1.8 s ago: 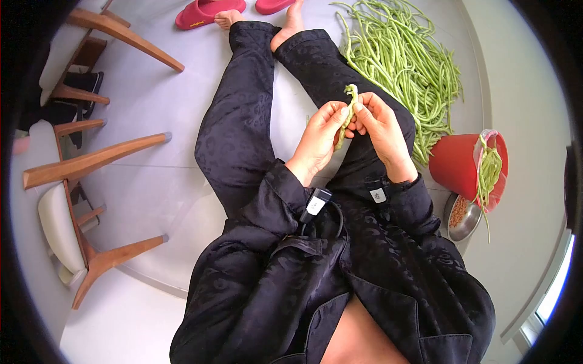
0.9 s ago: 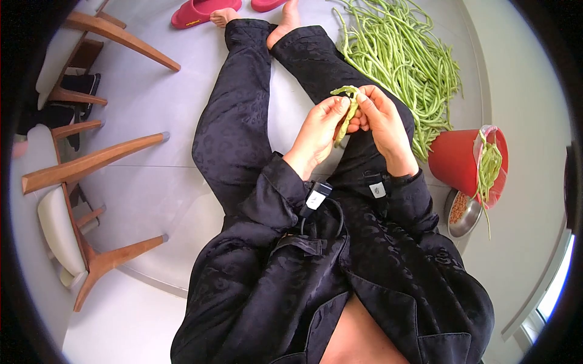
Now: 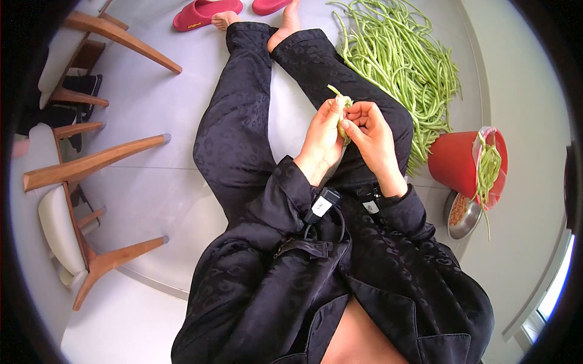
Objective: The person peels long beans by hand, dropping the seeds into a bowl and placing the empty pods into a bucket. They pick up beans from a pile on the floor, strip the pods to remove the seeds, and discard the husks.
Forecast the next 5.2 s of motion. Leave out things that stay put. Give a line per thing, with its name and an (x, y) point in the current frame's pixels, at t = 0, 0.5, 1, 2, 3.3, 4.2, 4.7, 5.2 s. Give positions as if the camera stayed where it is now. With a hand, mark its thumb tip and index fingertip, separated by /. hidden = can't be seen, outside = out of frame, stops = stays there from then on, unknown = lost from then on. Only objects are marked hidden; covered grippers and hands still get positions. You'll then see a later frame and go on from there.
long green bean pod: (342, 109) (350, 109) (351, 113) (352, 108) (350, 98) (352, 98) (341, 99) (340, 109)
left hand: (337, 98)/(343, 104) (338, 97)/(349, 98) (343, 102)/(347, 102) (341, 108)/(352, 108) (346, 103)/(349, 106) (340, 99)/(353, 107) (346, 115)/(342, 108) (340, 111)/(345, 112)
right hand: (343, 121)/(350, 112) (355, 116)/(359, 112) (355, 116)/(354, 117) (355, 105)/(351, 103) (359, 91)/(356, 91) (357, 85)/(353, 87) (347, 112)/(345, 110) (345, 111)/(343, 108)

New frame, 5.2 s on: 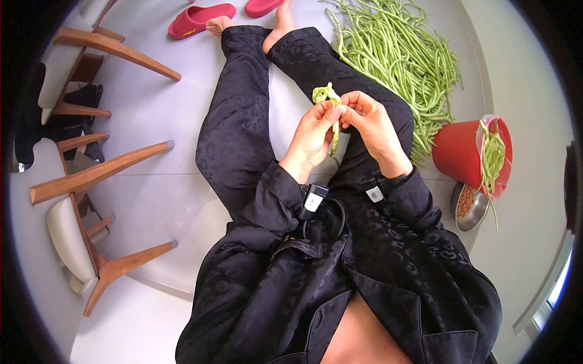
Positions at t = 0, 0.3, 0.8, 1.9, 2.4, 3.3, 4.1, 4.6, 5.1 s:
long green bean pod: (335, 106) (336, 108) (335, 107) (331, 113) (341, 114) (339, 104) (349, 104) (340, 107) (358, 116)
left hand: (336, 107)/(341, 108) (331, 104)/(339, 107) (326, 106)/(335, 107) (334, 109)/(338, 114) (337, 105)/(340, 109) (329, 99)/(341, 103) (348, 111)/(352, 116) (344, 102)/(347, 108) (353, 113)/(358, 110)
right hand: (341, 108)/(339, 105) (340, 104)/(338, 103) (341, 103)/(337, 102) (337, 116)/(335, 122) (344, 110)/(341, 116) (340, 118)/(342, 118) (353, 103)/(346, 107) (346, 112)/(345, 112) (375, 127)/(348, 82)

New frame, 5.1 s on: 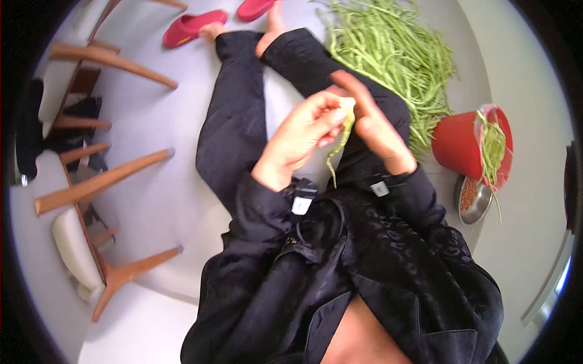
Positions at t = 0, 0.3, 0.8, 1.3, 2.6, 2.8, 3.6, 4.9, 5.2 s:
long green bean pod: (348, 114) (343, 56) (488, 138) (513, 161) hidden hidden hidden hidden hidden
long green bean pod: hidden hidden hidden hidden hidden hidden hidden (522, 57) (513, 38)
handful of brown bean seeds: hidden hidden (382, 109) (449, 138) hidden hidden hidden hidden hidden
left hand: (343, 111)/(348, 108) (315, 63)/(325, 57) (379, 92)/(392, 92) (447, 110)/(463, 126) (440, 124)/(446, 126) (416, 88)/(424, 89) (368, 63)/(374, 63) unknown
right hand: (365, 123)/(337, 81) (389, 116)/(381, 102) (489, 158)/(490, 151) (510, 191)/(509, 174) (472, 208)/(474, 200) (461, 176)/(455, 169) (413, 70)/(416, 57) (527, 64)/(524, 59) (507, 38)/(511, 40)

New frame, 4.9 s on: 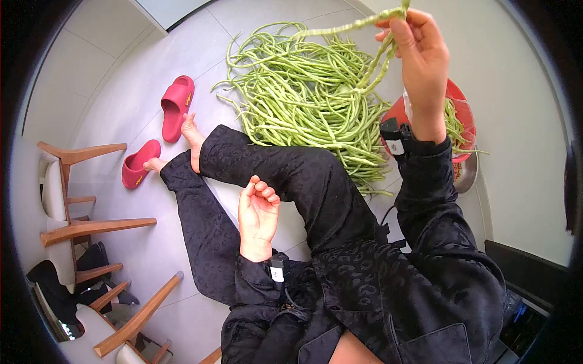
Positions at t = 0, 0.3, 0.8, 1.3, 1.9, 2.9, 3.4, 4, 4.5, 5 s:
long green bean pod: (387, 16) (359, 5) (298, 111) (287, 217) (279, 215) (277, 236) (267, 216) (268, 211) (268, 219) (263, 203)
right hand: (397, 19)/(392, 14) (351, 14)/(360, 9) (305, 118)/(310, 115) (292, 246)/(288, 243) (272, 201)/(271, 200) (266, 219)/(268, 221) (264, 206)/(264, 211) (268, 212)/(270, 211) (262, 210)/(263, 211) (268, 207)/(269, 205)

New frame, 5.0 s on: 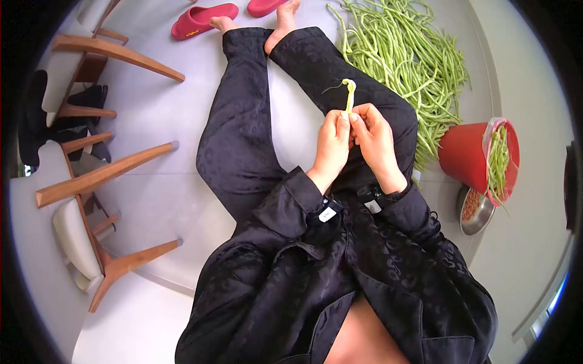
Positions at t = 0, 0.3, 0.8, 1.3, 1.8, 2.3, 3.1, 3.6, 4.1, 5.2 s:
long green bean pod: (349, 109) (349, 117) (350, 120) (352, 115) (355, 119) (358, 117) (352, 113) (349, 122) stops

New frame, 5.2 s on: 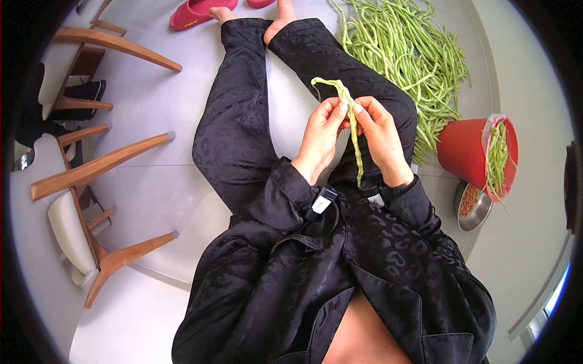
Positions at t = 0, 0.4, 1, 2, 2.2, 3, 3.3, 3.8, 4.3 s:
left hand: (343, 101)/(350, 104) (341, 97)/(344, 99) (346, 103)/(351, 104) (342, 102)/(344, 101) (341, 103)/(347, 105) (344, 117)/(352, 113) (343, 110)/(349, 110) (339, 108)/(347, 107) (339, 104)/(348, 104)

